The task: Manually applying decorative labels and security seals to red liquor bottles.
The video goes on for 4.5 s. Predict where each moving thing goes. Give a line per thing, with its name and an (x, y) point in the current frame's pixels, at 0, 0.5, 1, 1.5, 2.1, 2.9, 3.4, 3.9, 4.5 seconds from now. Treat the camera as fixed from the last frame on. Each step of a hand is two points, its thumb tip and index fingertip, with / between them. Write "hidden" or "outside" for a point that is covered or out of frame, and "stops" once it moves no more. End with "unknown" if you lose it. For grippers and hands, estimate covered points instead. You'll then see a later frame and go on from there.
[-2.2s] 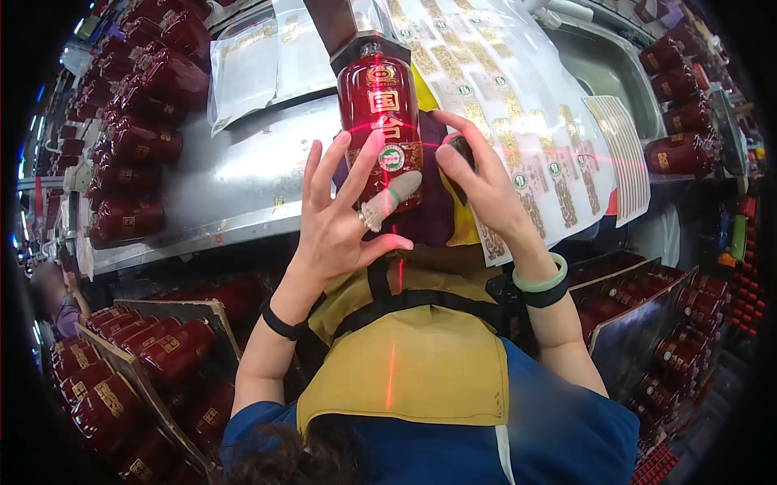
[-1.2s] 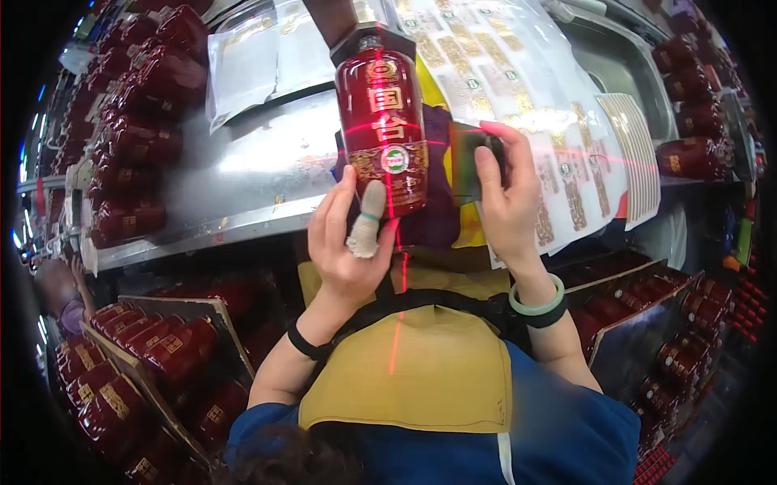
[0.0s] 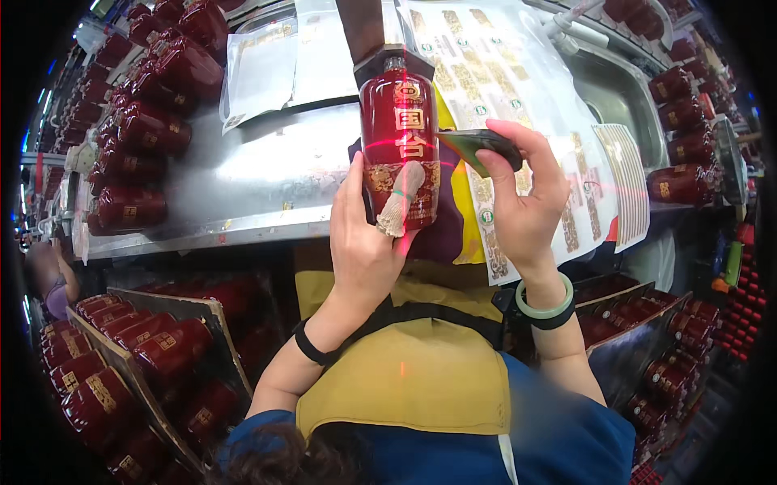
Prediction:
red liquor bottle: (399, 145) (413, 139) (409, 131) (399, 143) (400, 143) (398, 137) (396, 146) (400, 142) (401, 138)
dark green scraper: (481, 148) (491, 130) (455, 147) (420, 165) (511, 118) (496, 123) (429, 123) (421, 158) (412, 201)
left hand: (409, 222)/(404, 169) (411, 208)/(412, 156) (417, 200)/(365, 136) (403, 211)/(359, 143) (408, 216)/(411, 160) (414, 206)/(430, 160) (404, 212)/(362, 140) (397, 216)/(358, 142) (398, 218)/(363, 141)
right hand: (484, 152)/(492, 129) (490, 139)/(494, 111) (417, 243)/(396, 230) (441, 169)/(431, 155) (508, 122)/(529, 102) (491, 129)/(507, 107) (445, 132)/(439, 119) (414, 232)/(404, 225) (426, 226)/(408, 225)

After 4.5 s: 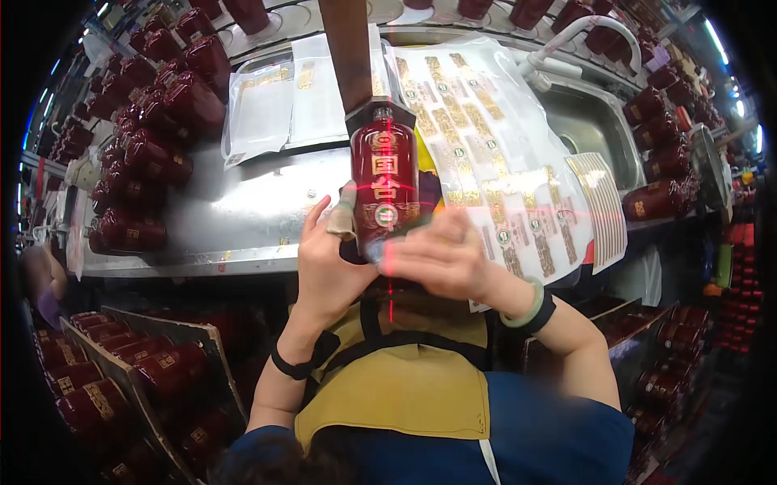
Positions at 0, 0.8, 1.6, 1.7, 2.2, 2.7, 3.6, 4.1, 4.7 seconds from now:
dark green scraper: (395, 239) (402, 221) (417, 126) (412, 152) (389, 281) (394, 241) (478, 170) (465, 190) (473, 195)
left hand: (384, 254)/(352, 185) (388, 251)/(350, 193) (387, 255)/(342, 195) (388, 251)/(351, 190) (381, 254)/(346, 192) (376, 259)/(344, 219) (282, 165)/(255, 126) (245, 163)/(231, 169) (206, 161)/(193, 152)
right hand: (408, 261)/(392, 261) (423, 244)/(406, 236) (427, 130)/(425, 123) (399, 215)/(387, 212) (408, 285)/(393, 293) (418, 254)/(406, 244) (492, 169)/(486, 149) (477, 184)/(470, 166) (490, 187)/(481, 171)

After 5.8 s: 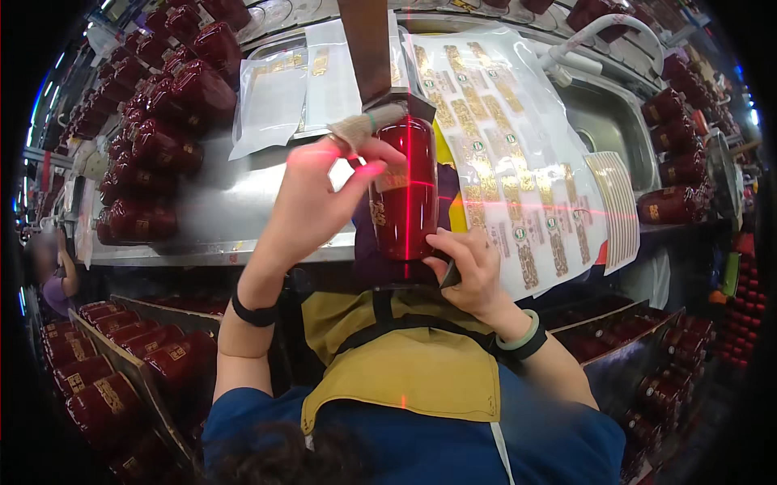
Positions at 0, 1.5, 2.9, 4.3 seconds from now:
dark green scraper: (449, 273) (463, 172) (463, 171) (432, 222)
small square gold decal: (390, 178) (408, 172) (407, 166) (407, 165)
left hand: (374, 166)/(393, 119) (391, 161)/(386, 137) (396, 161)/(385, 135) (399, 175)/(376, 132)
right hand: (428, 259)/(430, 237) (417, 169)/(437, 133) (416, 170)/(438, 132) (435, 202)/(438, 188)

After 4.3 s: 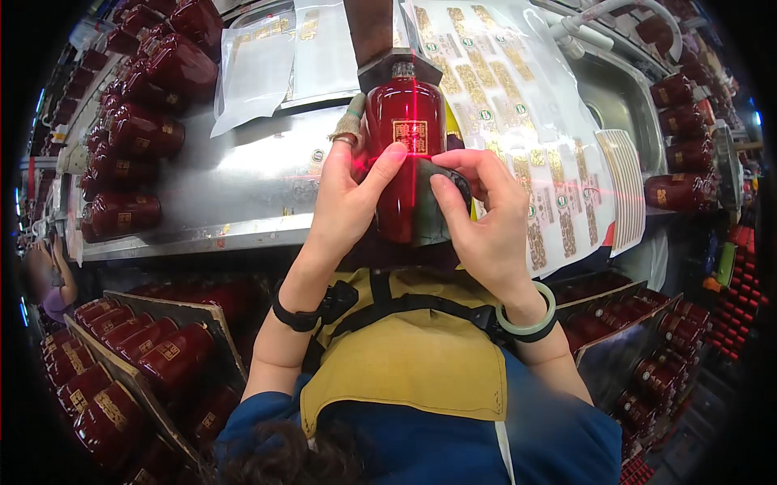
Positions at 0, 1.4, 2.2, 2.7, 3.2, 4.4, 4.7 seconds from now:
red liquor bottle: (406, 155) (406, 156) (410, 150) (413, 164) (136, 179) stops
dark green scraper: (438, 201) (470, 129) (461, 134) (450, 141) (504, 136) (490, 210) (421, 253)
red liquor bottle: hidden hidden hidden hidden hidden (151, 129) (345, 195)
left hand: (401, 147)/(372, 99) (413, 147)/(374, 101) (282, 133)/(319, 112) (420, 119)/(407, 121) (161, 144)/(132, 161) (136, 104)/(87, 138) (274, 130)/(313, 106)
right hand: (441, 179)/(445, 162) (477, 120)/(467, 77) (428, 219)/(407, 219) (438, 150)/(442, 132) (507, 137)/(514, 113) (429, 223)/(457, 164) (379, 261)/(394, 156)

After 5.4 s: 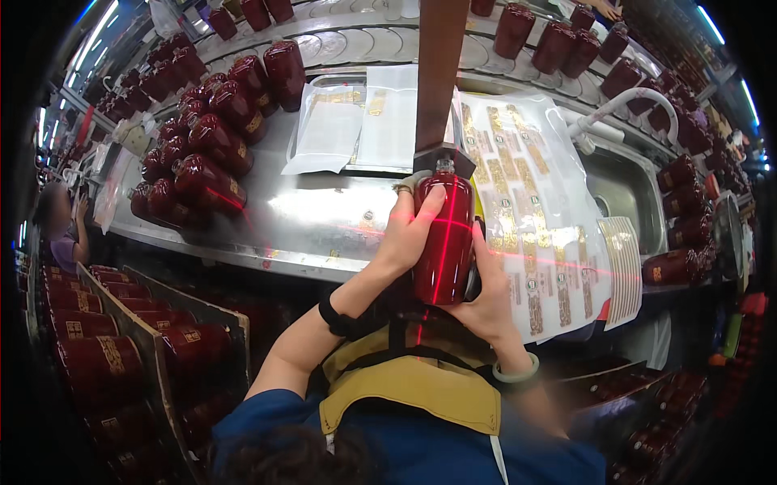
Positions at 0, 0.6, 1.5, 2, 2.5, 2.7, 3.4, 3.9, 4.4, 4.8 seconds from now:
dark green scraper: (475, 279) (466, 274) (530, 234) (581, 294) hidden hidden hidden hidden (509, 281) (445, 293)
translucent white cover sheet: (328, 129) (330, 125) (334, 92) (555, 243) (619, 340) hidden hidden hidden hidden hidden
gold lettering and logo decal: (376, 103) (376, 103) (376, 103) hidden hidden hidden hidden hidden (392, 149) (383, 157)
left hand: (437, 188)/(436, 180) (335, 173)/(334, 149) (321, 106)/(325, 80) (530, 320)/(567, 258) (603, 438)/(670, 378) (564, 386)/(630, 321) (374, 221)/(397, 150) (374, 117)/(362, 102) (385, 175)/(381, 169) (377, 158)/(387, 136)
right hand: (431, 295)/(477, 220) (430, 282)/(472, 216) (486, 235)/(494, 201) (579, 268)/(580, 250) (632, 354)/(635, 357) (612, 372)/(613, 369) (600, 337)/(591, 330) (627, 354)/(624, 353) (476, 291)/(509, 240) (444, 286)/(442, 235)

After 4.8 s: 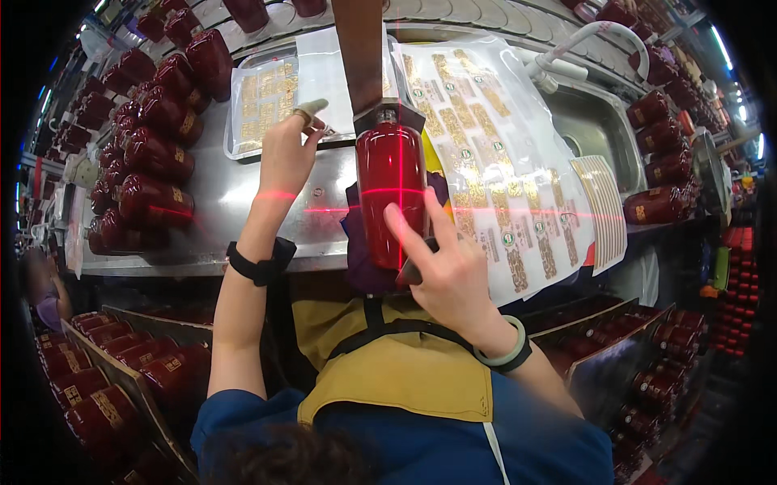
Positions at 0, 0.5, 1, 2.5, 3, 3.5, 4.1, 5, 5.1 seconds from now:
dark green scraper: (414, 267) (427, 257) (447, 148) (456, 155) (451, 180) (452, 180) (452, 179) (378, 141) (418, 88)
gold lettering and logo decal: (325, 129) (361, 133) (408, 179) (402, 185) (403, 190) (402, 187) (403, 188) (403, 182) (400, 179)
left hand: (318, 130)/(325, 105) (353, 149)/(354, 121) (403, 179)/(366, 148) (392, 188)/(370, 148) unknown
right hand: (413, 258)/(399, 203) (416, 262)/(424, 190) (412, 144)/(416, 131) (413, 149)/(419, 135) (408, 179)/(425, 143) (407, 180)/(425, 143) (406, 179)/(425, 144) (401, 129)/(382, 115) (423, 100)/(406, 85)

